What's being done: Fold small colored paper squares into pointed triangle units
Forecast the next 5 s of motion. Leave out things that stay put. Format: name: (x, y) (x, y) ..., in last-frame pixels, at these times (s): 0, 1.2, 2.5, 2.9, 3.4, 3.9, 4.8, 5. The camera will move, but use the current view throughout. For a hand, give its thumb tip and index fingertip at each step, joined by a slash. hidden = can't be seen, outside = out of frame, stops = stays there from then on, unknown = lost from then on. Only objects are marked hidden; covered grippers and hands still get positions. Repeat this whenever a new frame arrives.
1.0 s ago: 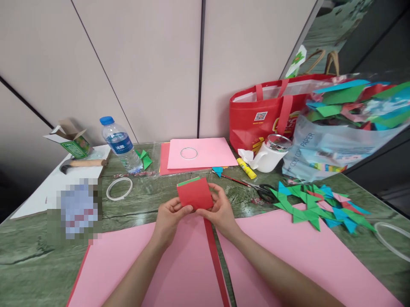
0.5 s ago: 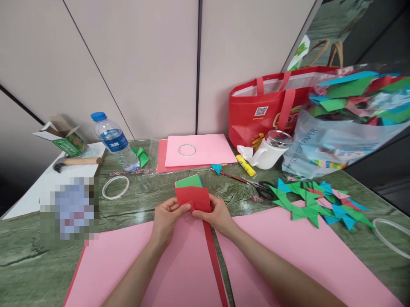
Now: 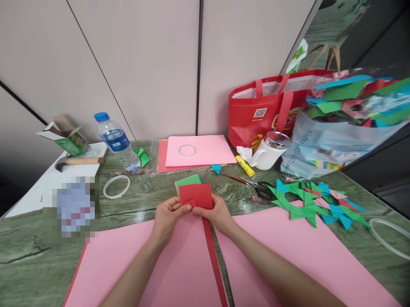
red paper square: (195, 196) (193, 198) (193, 200) (186, 197) (190, 194) (190, 192) (196, 191) (196, 191)
left hand: (192, 206)/(191, 200) (190, 205)/(186, 207) (187, 204)/(185, 209) (181, 197)/(171, 184) (183, 199)/(181, 184) (185, 201)/(187, 192) (194, 207)/(193, 192) (195, 208)/(193, 192)
right hand: (194, 210)/(195, 201) (193, 209)/(195, 202) (190, 212)/(192, 202) (197, 202)/(205, 198) (199, 202)/(193, 201) (194, 212)/(190, 206) (197, 205)/(202, 189) (197, 204)/(202, 189)

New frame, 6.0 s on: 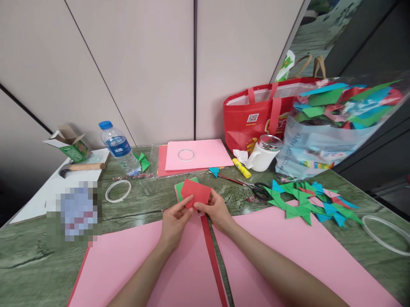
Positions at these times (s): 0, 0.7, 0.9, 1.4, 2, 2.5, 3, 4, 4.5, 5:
left hand: (194, 209)/(192, 196) (193, 209)/(193, 199) (192, 209)/(194, 200) (186, 208)/(187, 198) (185, 203)/(183, 188) (183, 201)/(184, 192) (189, 205)/(188, 192) (193, 207)/(190, 192) stops
right hand: (195, 205)/(200, 192) (195, 209)/(195, 195) (195, 210)/(195, 199) (196, 207)/(192, 202) (199, 201)/(196, 197) (194, 210)/(189, 204) (193, 207)/(198, 204) (195, 205)/(204, 202) (195, 207)/(202, 200) (197, 204)/(202, 199)

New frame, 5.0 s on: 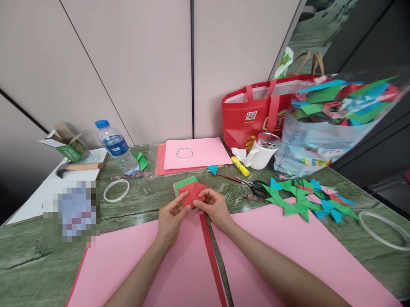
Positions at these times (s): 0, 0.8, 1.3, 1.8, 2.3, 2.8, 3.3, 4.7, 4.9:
right hand: (195, 202)/(200, 198) (195, 202)/(200, 198) (195, 203)/(201, 198) (195, 202)/(200, 197) (194, 202)/(199, 201) (193, 207)/(201, 200) (198, 200)/(202, 194) (191, 207)/(195, 206) (193, 203)/(201, 202)

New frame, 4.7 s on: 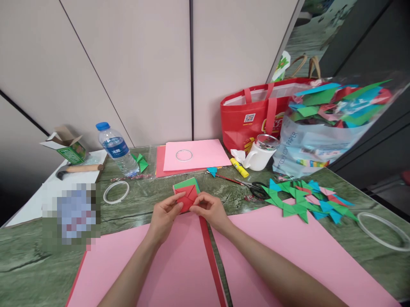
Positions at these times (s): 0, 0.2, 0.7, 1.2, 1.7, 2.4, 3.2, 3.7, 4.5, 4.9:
red paper square: (186, 198) (189, 196) (188, 196) (187, 196) (188, 195) (186, 195) (186, 196) (186, 197) (186, 210) (190, 218)
left hand: (184, 204)/(185, 193) (189, 208)/(187, 191) (189, 206)/(184, 190) (190, 206)/(184, 191) (190, 206)/(184, 190) (188, 205)/(182, 190) (189, 207)/(184, 192) (186, 204)/(182, 191) (183, 201)/(187, 199) (191, 207)/(193, 208)
right hand: (190, 209)/(194, 208) (193, 204)/(201, 203) (194, 203)/(195, 199) (195, 202)/(196, 199) (195, 202)/(196, 199) (195, 204)/(193, 197) (195, 204)/(194, 199) (196, 203)/(193, 201) (195, 206)/(187, 202) (193, 206)/(190, 204)

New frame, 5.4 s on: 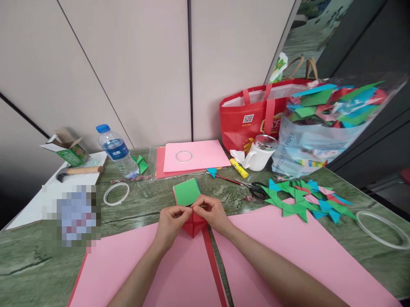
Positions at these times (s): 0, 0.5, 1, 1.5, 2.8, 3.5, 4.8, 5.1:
red paper square: (193, 221) (193, 220) (188, 214) (188, 216) (189, 208) (186, 205) (184, 202) (190, 201)
left hand: (193, 210)/(195, 215) (193, 209)/(195, 214) (188, 205)/(189, 210) (191, 208)/(191, 213) (190, 208)/(191, 205) (190, 207)/(190, 202) (183, 203)/(184, 198) (186, 205)/(187, 196)
right hand: (194, 208)/(194, 212) (194, 205)/(194, 209) (193, 205)/(191, 205) (195, 205)/(196, 211) (194, 203)/(196, 206) (195, 201)/(197, 204) (195, 203)/(194, 203) (199, 200)/(196, 198)

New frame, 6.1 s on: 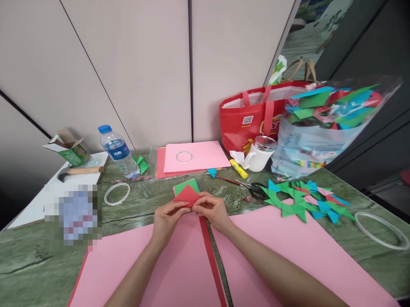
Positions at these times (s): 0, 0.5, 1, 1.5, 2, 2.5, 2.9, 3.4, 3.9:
right hand: (193, 209)/(194, 207) (193, 209)/(196, 205) (193, 208)/(196, 204) (192, 209)/(196, 204) (192, 210)/(195, 204) (191, 209)/(196, 202) (192, 210)/(197, 195) (191, 208)/(192, 207) (192, 208)/(192, 202)

